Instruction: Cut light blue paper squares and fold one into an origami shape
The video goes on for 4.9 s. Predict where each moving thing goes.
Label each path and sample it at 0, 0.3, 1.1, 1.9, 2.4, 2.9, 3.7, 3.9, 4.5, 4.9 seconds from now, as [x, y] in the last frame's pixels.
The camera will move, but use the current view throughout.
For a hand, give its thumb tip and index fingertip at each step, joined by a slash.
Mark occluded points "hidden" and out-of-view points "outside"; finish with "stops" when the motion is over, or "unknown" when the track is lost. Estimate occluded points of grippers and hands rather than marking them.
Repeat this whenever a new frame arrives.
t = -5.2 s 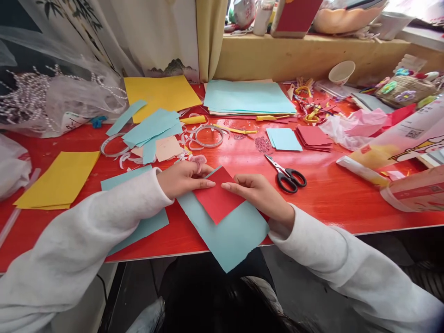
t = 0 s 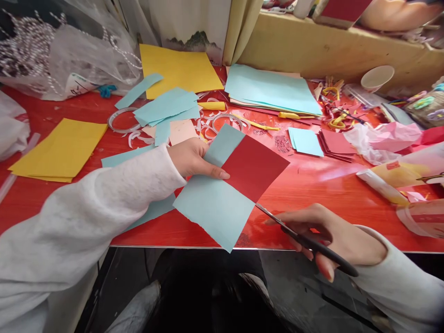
red paper square: [255, 168] [255, 171] [254, 172] [253, 174] [251, 174] [252, 159] [254, 164] [254, 164] [253, 163] [249, 168]
black-handled scissors: [305, 240] [296, 236] [285, 232] [281, 233] [279, 231] [287, 210] [304, 168] [307, 166] [305, 165] [300, 166]
left hand: [233, 176]/[232, 172] [234, 178]/[232, 175] [231, 181]/[234, 175] [231, 181]/[232, 176] [232, 180]/[233, 176] [230, 172]/[229, 168] [236, 176]/[238, 167] [236, 176]/[239, 166] [236, 176]/[239, 167] [225, 180]/[229, 168]
right hand: [308, 278]/[267, 231] [292, 265]/[272, 238] [282, 257]/[264, 231] [276, 259]/[261, 232] [274, 255]/[257, 230] unknown

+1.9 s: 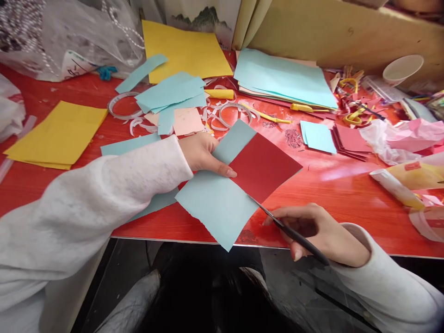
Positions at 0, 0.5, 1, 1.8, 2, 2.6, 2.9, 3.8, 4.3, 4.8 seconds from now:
red paper square: [264, 168] [262, 168] [265, 151] [266, 158] [266, 157] [265, 156] [260, 162] [249, 165] [246, 146] [223, 102]
light blue paper sheet: [221, 195] [220, 193] [225, 184] [228, 190] [229, 190] [230, 190] [227, 189] [247, 208] [273, 189] [270, 114]
black-handled scissors: [289, 231] [287, 230] [300, 207] [323, 163] [326, 162] [323, 160] [317, 161] [283, 125] [294, 101] outside
left hand: [240, 175]/[241, 169] [241, 174]/[241, 170] [239, 165]/[238, 160] [246, 170]/[248, 160] [246, 169]/[249, 159] [246, 170]/[249, 160] [234, 173]/[237, 161] [241, 168]/[234, 165] [241, 159]/[237, 149] [236, 120]/[232, 109]

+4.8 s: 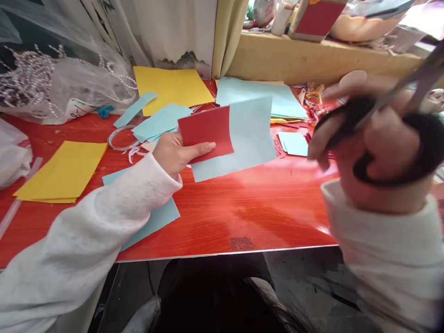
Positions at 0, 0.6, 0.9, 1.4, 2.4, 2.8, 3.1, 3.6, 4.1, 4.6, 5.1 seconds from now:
red paper square: [207, 133] [207, 130] [206, 130] [212, 139] [217, 144] [219, 147] [219, 146] [219, 149] [221, 154] [223, 160] [222, 160]
light blue paper sheet: [244, 139] [251, 126] [249, 125] [254, 134] [257, 141] [259, 146] [255, 149] [255, 152] [253, 156] [249, 167] [236, 186]
black-handled scissors: [385, 120] [257, 190] [257, 190] [256, 190] [257, 192] [260, 195] [261, 193] [260, 195] [259, 192] [261, 189] [259, 187]
left hand: [218, 146]/[215, 137] [219, 144]/[213, 136] [219, 143]/[212, 138] [222, 149]/[217, 145] [228, 155]/[224, 151] [231, 158]/[225, 153] [232, 160]/[226, 155] [234, 161]/[228, 155] [235, 165]/[229, 159] [239, 171]/[235, 162] [239, 170]/[235, 157]
right hand: [302, 127]/[282, 126] [250, 199]/[237, 192] [243, 197]/[244, 200] [243, 195]/[247, 204] [243, 191]/[246, 202] [242, 190]/[249, 207] [239, 190]/[253, 207] [242, 190]/[255, 208] [245, 187]/[256, 210] stops

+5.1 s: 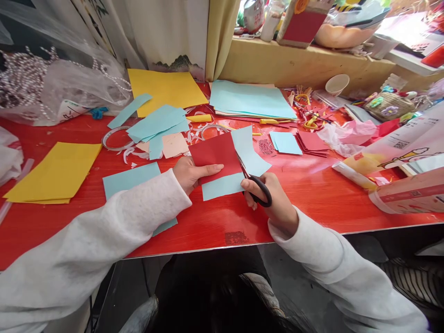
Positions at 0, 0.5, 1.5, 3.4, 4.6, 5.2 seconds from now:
red paper square: [216, 157] [211, 152] [223, 173] hidden [231, 157] [230, 158]
light blue paper sheet: [229, 181] [214, 181] [214, 205] [238, 158] [235, 186] [234, 186]
black-handled scissors: [251, 182] [256, 189] [304, 155] [282, 155] [273, 159] [271, 159]
light blue paper offcut: hidden [241, 151] [273, 163] [260, 207] stops
left hand: [231, 165]/[228, 155] [221, 162]/[219, 154] [225, 184]/[227, 171] [227, 161]/[229, 159] [226, 162]/[221, 160] [224, 162]/[221, 157]
right hand: [239, 181]/[251, 204] [266, 190]/[237, 206] [273, 166]/[277, 152] [255, 159]/[266, 152] [247, 165]/[255, 152] [245, 168]/[253, 147]

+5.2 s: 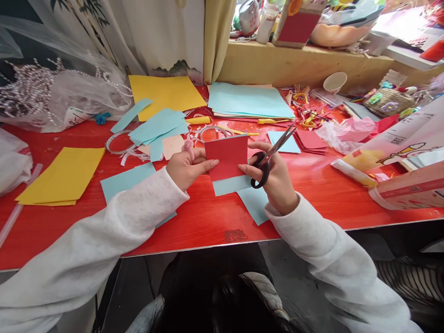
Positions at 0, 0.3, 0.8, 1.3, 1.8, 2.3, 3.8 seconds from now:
red paper square: [227, 158] [227, 158] [227, 158] [219, 173] [217, 187] [205, 143] [202, 144]
light blue paper sheet: [232, 185] [232, 185] [233, 185] [230, 198] [233, 209] [232, 145] [232, 134]
black-handled scissors: [266, 158] [267, 157] [267, 158] [260, 165] [254, 175] [296, 153] [237, 182]
left hand: [221, 162]/[219, 157] [222, 162]/[220, 158] [221, 163]/[218, 161] [214, 163]/[212, 158] [220, 193]/[216, 184] [212, 150]/[207, 148] [211, 149]/[210, 155]
right hand: [241, 167]/[249, 147] [241, 165]/[250, 147] [241, 164]/[250, 147] [236, 176]/[240, 150] [233, 188]/[230, 159] [270, 153]/[266, 136] [227, 183]/[218, 184]

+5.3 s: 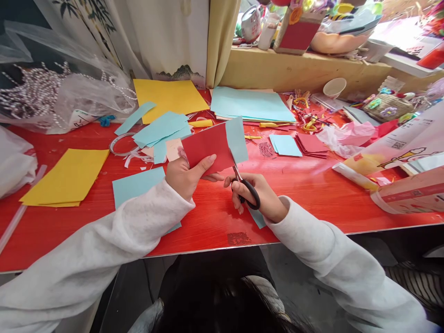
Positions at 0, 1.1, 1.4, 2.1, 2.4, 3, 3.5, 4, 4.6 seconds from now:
red paper square: [208, 150] [213, 156] [214, 157] [216, 159] [217, 160] [218, 162] [219, 163] stops
light blue paper sheet: [237, 141] [241, 147] [241, 147] [242, 149] [241, 149] [242, 151] [244, 150] [245, 151] [254, 154]
black-handled scissors: [241, 184] [242, 183] [241, 183] [243, 184] [243, 183] [246, 182] [247, 181] [248, 179] [249, 172]
left hand: [219, 153]/[217, 165] [227, 161]/[223, 170] [228, 162]/[223, 170] [228, 165]/[225, 172] [226, 166]/[225, 174] [227, 168]/[227, 176] [228, 170]/[227, 176] stops
right hand: [229, 185]/[229, 190] [231, 181]/[224, 184] [232, 180]/[225, 185] [233, 178]/[236, 194] [233, 179]/[236, 194] [235, 174]/[235, 198] [236, 173]/[237, 198] [236, 173]/[237, 196] [238, 168]/[242, 189]

